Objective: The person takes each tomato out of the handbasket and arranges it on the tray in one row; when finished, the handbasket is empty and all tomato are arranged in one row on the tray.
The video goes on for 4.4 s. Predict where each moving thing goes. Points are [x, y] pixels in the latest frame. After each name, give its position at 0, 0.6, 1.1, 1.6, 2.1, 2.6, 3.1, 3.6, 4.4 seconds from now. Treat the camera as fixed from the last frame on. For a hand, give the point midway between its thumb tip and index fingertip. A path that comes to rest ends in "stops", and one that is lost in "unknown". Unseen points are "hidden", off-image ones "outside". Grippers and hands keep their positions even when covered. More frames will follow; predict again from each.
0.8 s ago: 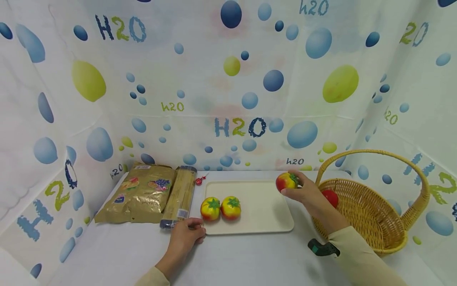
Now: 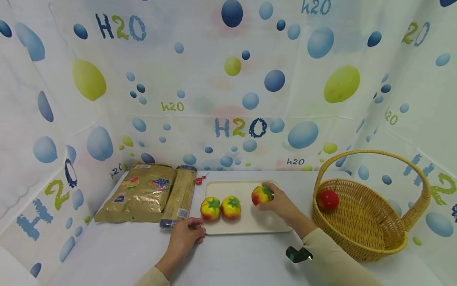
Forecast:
red and yellow tomato: [262, 196] [252, 204] stops
right hand: [254, 195] [244, 205] [243, 206] [244, 203] [249, 198] [272, 190] [297, 184] [313, 183] [337, 176]

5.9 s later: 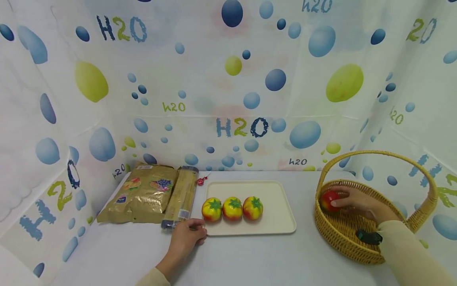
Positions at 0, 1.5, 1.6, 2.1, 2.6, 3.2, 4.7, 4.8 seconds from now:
red and yellow tomato: [331, 201] [344, 188] [344, 188] [345, 190] [330, 185] [312, 180] [275, 208] [274, 208]
right hand: [325, 196] [342, 184] [342, 183] [344, 186] [328, 181] [309, 180] [271, 207] [270, 207]

